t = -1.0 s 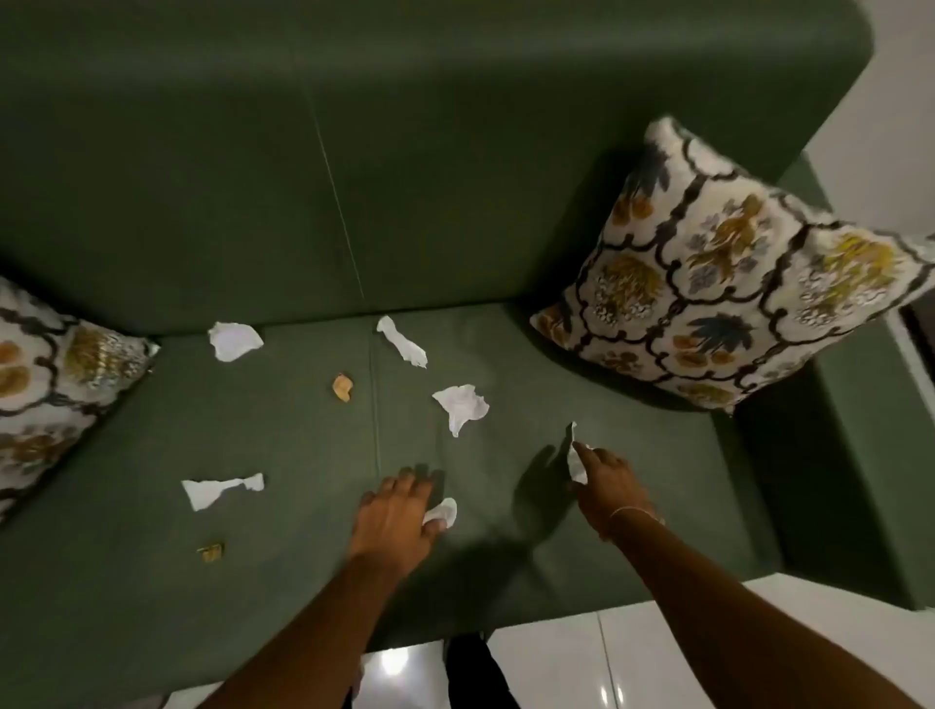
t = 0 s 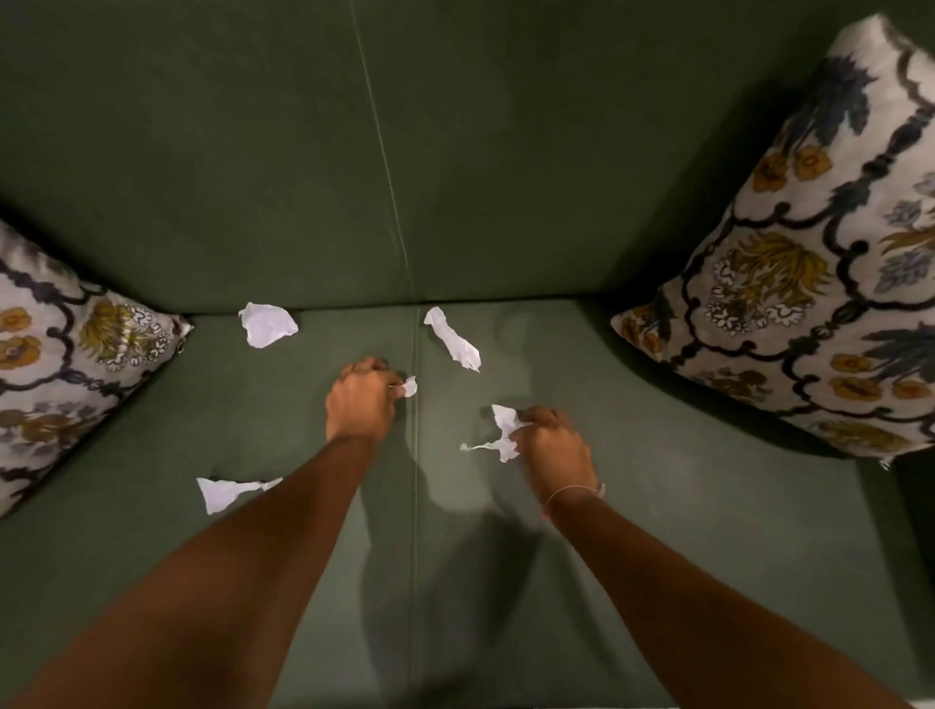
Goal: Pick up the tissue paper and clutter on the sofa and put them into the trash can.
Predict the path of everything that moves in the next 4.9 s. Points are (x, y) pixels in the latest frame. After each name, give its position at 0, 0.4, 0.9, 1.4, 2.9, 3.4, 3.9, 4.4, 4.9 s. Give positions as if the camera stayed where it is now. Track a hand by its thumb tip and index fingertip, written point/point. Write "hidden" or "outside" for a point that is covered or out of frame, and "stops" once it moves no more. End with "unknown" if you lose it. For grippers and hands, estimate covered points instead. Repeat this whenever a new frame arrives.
small white tissue piece: (408, 386) (304, 507) outside outside hidden hidden hidden hidden hidden
narrow white tissue piece: (484, 446) (382, 491) outside hidden hidden hidden hidden hidden hidden
crumpled white tissue: (507, 428) (392, 514) outside outside hidden hidden hidden hidden hidden
long twisted white tissue: (453, 339) (453, 339) hidden hidden (437, 344) (269, 364) (246, 409) outside hidden
rounded white tissue piece: (267, 325) (267, 325) (267, 325) (267, 325) (267, 325) (259, 327) (245, 380) outside outside
tapered white tissue strip: (231, 493) (231, 493) (231, 493) (231, 493) (231, 493) (265, 499) (180, 534) hidden hidden
small brown scrap: (218, 563) (218, 563) (218, 563) (218, 563) (230, 528) hidden hidden hidden hidden
left hand: (397, 390)/(400, 388) (298, 504)/(303, 498) outside outside (222, 544)/(229, 521) (232, 539)/(237, 519) (142, 560)/(156, 544) outside outside
right hand: (516, 452)/(513, 437) (391, 520)/(401, 507) outside outside (438, 348)/(443, 353) (273, 352)/(267, 335) (246, 408)/(239, 412) outside outside

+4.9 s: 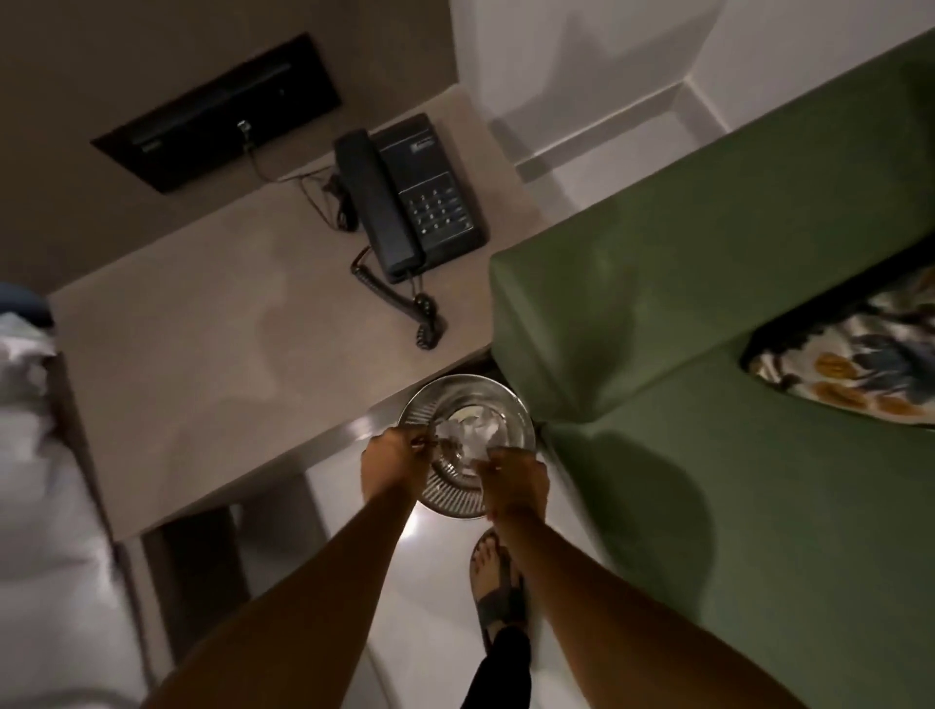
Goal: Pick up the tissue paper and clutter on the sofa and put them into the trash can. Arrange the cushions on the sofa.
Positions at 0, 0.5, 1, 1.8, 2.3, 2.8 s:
floral patterned cushion: (862, 358) (862, 358) outside outside outside outside
left hand: (432, 446)/(429, 438) (503, 496)/(485, 493) outside outside outside unknown
right hand: (475, 452)/(482, 453) (582, 521)/(576, 496) outside outside outside unknown

